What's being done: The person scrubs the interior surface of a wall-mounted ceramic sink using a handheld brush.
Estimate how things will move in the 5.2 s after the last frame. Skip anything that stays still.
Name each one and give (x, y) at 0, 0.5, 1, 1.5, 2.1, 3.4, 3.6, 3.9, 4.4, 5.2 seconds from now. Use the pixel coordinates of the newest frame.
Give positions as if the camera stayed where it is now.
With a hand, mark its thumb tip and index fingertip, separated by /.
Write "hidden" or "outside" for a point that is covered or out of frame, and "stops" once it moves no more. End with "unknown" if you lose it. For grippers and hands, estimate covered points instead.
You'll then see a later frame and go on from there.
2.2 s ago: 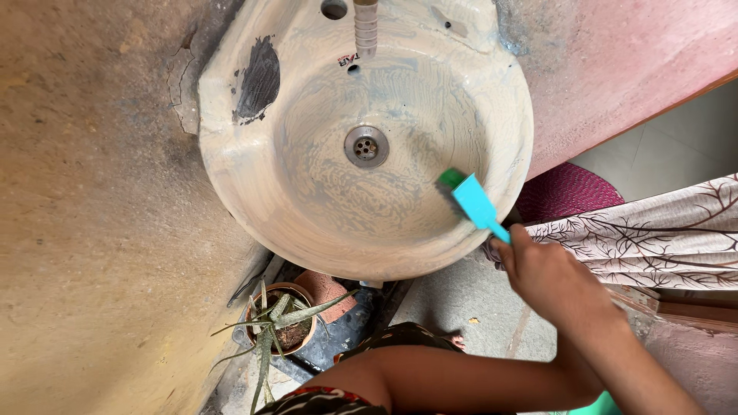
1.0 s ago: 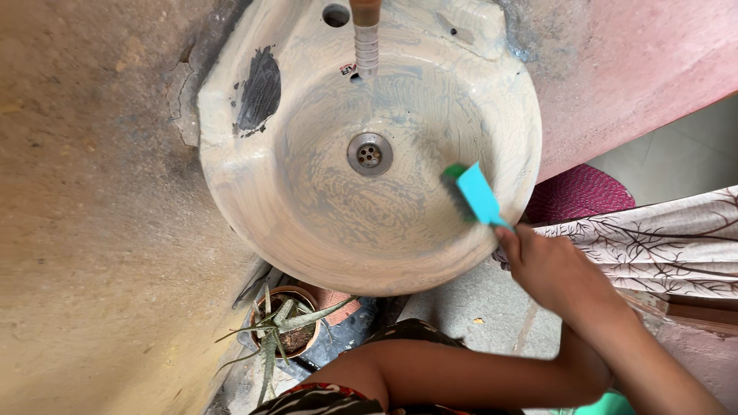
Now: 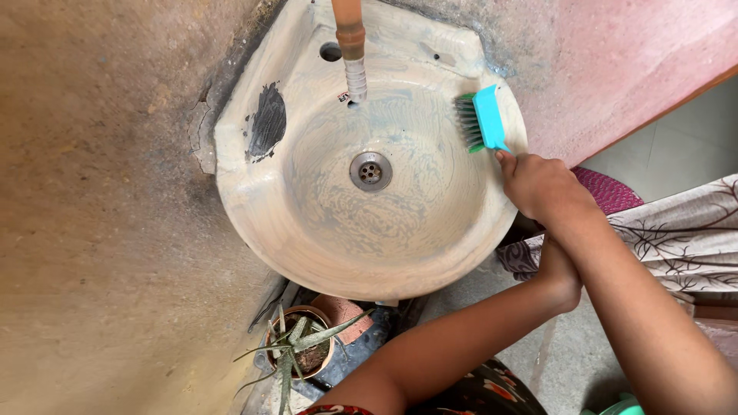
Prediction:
turquoise scrub brush: (502, 146) (534, 179) (519, 146) (521, 205) (531, 143) (476, 142) (454, 134) (458, 103) (416, 93) (392, 103)
left hand: (580, 220)/(597, 227) (602, 262)/(611, 288) (569, 223)/(585, 241) (586, 287)/(588, 294) (583, 214)/(592, 231) (441, 193)/(413, 177) (422, 168)/(380, 169) (419, 127)/(370, 142) (365, 134)/(350, 138) (405, 147)/(397, 135)
right hand: (501, 149)/(517, 176) (534, 185)/(546, 210) (514, 147)/(528, 173) (524, 214)/(538, 234) (534, 149)/(543, 167) (450, 140)/(435, 141) (432, 166)/(415, 177) (455, 136)/(434, 114) (389, 131)/(379, 105) (397, 105)/(400, 87)

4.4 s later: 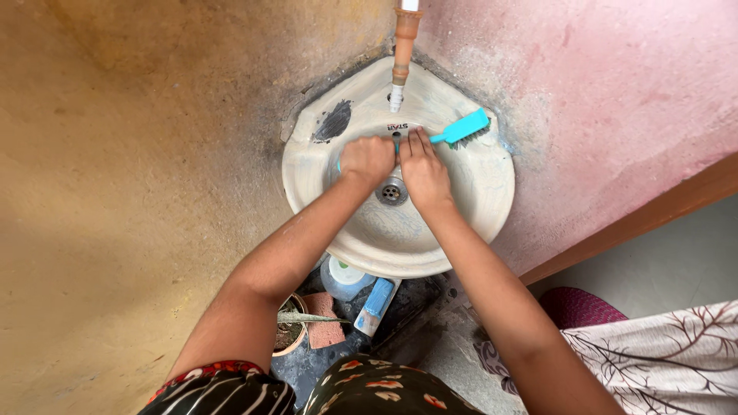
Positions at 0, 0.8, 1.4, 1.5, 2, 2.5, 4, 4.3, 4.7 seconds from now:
turquoise scrub brush: (432, 139) (416, 140) (400, 138) (408, 141) (395, 124) (407, 128) (380, 142) (366, 150) (373, 152)
left hand: (393, 153)/(383, 155) (414, 166)/(413, 162) (403, 167)/(403, 156) (411, 170)/(414, 163) (400, 142)/(402, 137) (419, 151)/(417, 140) (389, 167)/(387, 152) (384, 181)/(375, 161) (399, 171)/(391, 163)
right hand: (408, 156)/(407, 138) (419, 142)/(424, 134) (404, 143)/(391, 156) (412, 150)/(399, 163) (396, 123)/(390, 142) (410, 129)/(406, 148) (379, 138)/(373, 156) (369, 151)/(366, 170) (377, 154)/(381, 175)

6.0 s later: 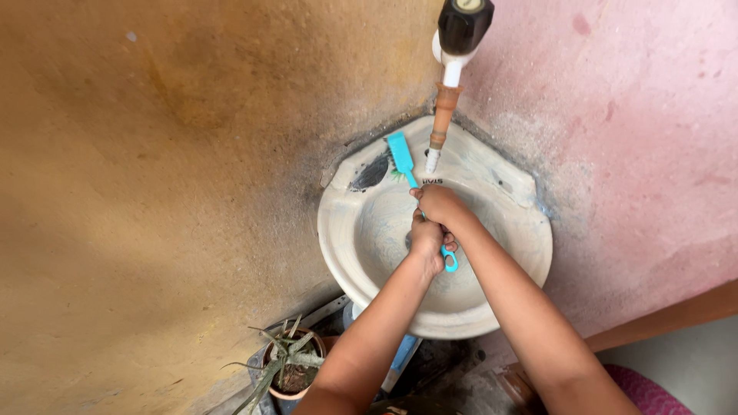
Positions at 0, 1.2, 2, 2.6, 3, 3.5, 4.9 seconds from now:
turquoise scrub brush: (416, 189) (426, 178) (422, 170) (423, 168) (427, 172) (419, 172) (425, 174)
left hand: (436, 214)/(432, 204) (431, 200)/(436, 191) (422, 198)/(428, 196) (426, 195)/(430, 195) (431, 198)/(434, 197) (425, 196)/(432, 193) (433, 194)/(438, 195)
right hand: (409, 197)/(413, 194) (424, 174)/(423, 182) (419, 172)/(419, 183) (421, 173)/(423, 184) (424, 179)/(427, 186) (421, 173)/(425, 187) (424, 173)/(423, 183)

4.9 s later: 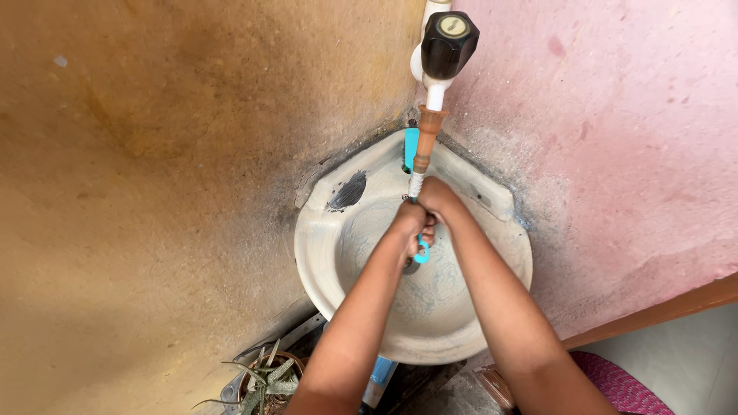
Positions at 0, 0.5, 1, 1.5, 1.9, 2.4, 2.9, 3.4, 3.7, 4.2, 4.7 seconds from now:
turquoise scrub brush: (415, 188) (423, 196) (431, 179) (421, 196) (408, 192) (409, 197) (416, 189) (415, 193) (403, 204) (386, 231) (380, 240)
left hand: (425, 209)/(431, 210) (435, 199)/(449, 208) (446, 185)/(448, 185) (432, 205)/(433, 208) (421, 208)/(423, 209) (426, 210)/(431, 208) (428, 203)/(432, 197) (426, 203)/(431, 201) (415, 223)/(421, 224) (408, 258)/(399, 248) (400, 264)/(393, 254)
right hand: (413, 185)/(413, 196) (420, 188)/(422, 204) (428, 169)/(426, 184) (420, 181)/(417, 189) (407, 182)/(413, 183) (405, 193)/(413, 191) (419, 183)/(417, 183) (415, 178)/(418, 178) (403, 200)/(407, 199) (385, 231)/(385, 228) (379, 241)/(379, 234)

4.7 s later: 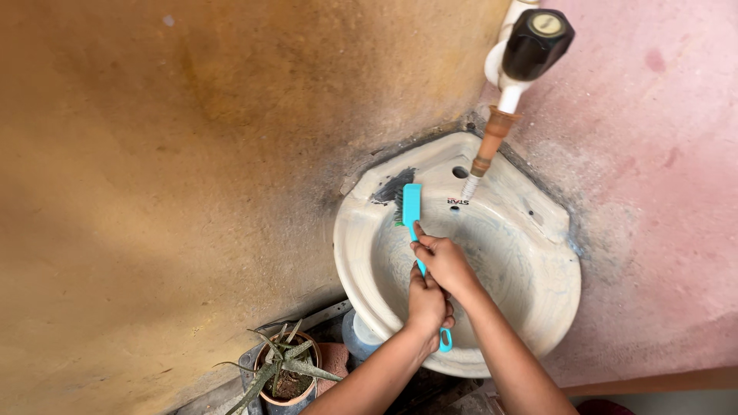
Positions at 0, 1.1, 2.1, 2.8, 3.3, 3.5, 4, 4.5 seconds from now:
turquoise scrub brush: (416, 246) (431, 242) (512, 242) (525, 263) (506, 216) (524, 237) (540, 259) (518, 244)
left hand: (434, 275)/(426, 262) (437, 271)/(444, 264) (504, 272)/(514, 275) (546, 267)/(559, 279) (522, 213)/(534, 224) (536, 235)/(553, 247) (562, 265)/(572, 280) (535, 242)/(540, 252)
right hand: (416, 247)/(416, 238) (431, 237)/(436, 220) (521, 287)/(512, 276) (563, 294)/(567, 295) (536, 241)/(541, 239) (552, 265)/(552, 258) (571, 297)/(574, 290) (547, 276)/(547, 269)

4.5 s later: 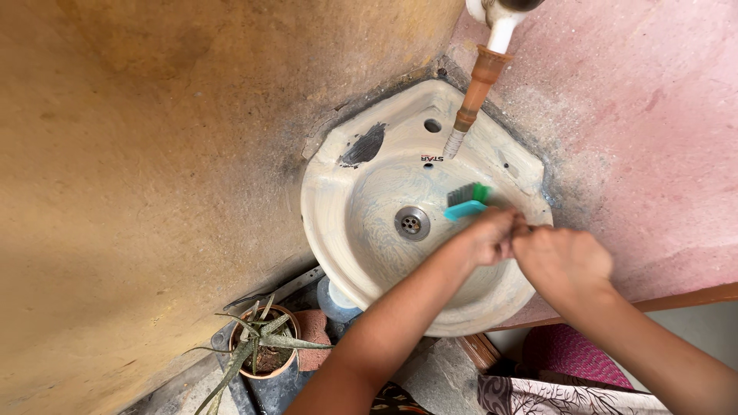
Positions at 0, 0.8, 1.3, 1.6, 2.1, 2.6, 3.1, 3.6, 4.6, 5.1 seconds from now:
turquoise scrub brush: (503, 216) (497, 239) (497, 236) (486, 227) (493, 261) (431, 284) (385, 247) (475, 274) (469, 272) (473, 266)
left hand: (517, 210)/(523, 221) (522, 241)/(526, 255) (532, 262)/(532, 232) (496, 232)/(508, 227) (513, 290)/(507, 267) (461, 333)/(449, 304) (409, 314)/(403, 262) (509, 311)/(502, 285) (489, 320)/(487, 281) (461, 288)/(471, 275)
right hand: (538, 252)/(536, 244) (522, 274)/(528, 274) (526, 229)/(556, 249) (527, 254)/(520, 231) (524, 295)/(524, 284) (463, 331)/(460, 309) (404, 286)/(392, 296) (499, 312)/(510, 324) (509, 307)/(500, 305) (474, 292)/(486, 314)

